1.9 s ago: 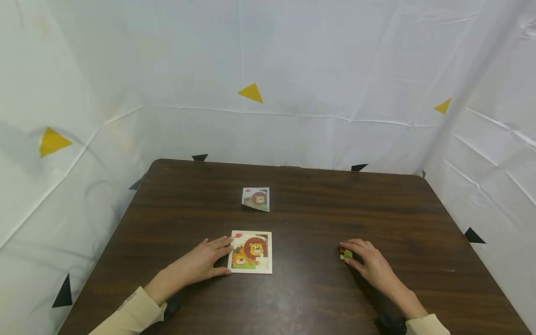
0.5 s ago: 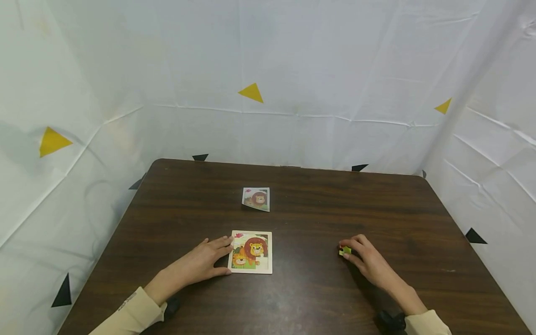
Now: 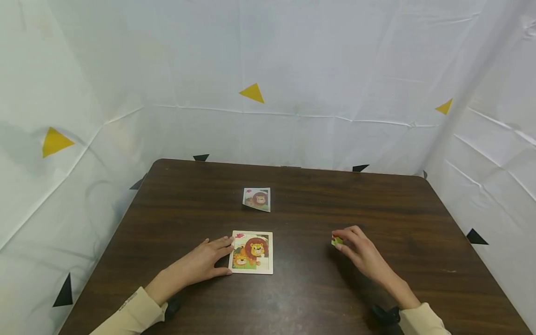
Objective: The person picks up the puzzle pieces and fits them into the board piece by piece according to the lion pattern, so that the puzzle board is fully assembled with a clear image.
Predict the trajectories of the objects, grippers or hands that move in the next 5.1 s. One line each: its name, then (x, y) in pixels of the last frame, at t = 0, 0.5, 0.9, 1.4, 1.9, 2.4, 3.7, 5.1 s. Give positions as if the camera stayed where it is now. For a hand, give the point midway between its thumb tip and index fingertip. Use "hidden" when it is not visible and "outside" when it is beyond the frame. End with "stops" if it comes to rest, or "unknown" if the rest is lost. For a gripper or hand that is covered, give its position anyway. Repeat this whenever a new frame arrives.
small green and orange puzzle piece: (337, 241) (326, 238) (314, 237) (308, 237) (301, 237) (292, 239) (275, 250) (264, 261)
right hand: (333, 238) (323, 236) (312, 234) (306, 235) (299, 235) (290, 236) (274, 248) (262, 259)

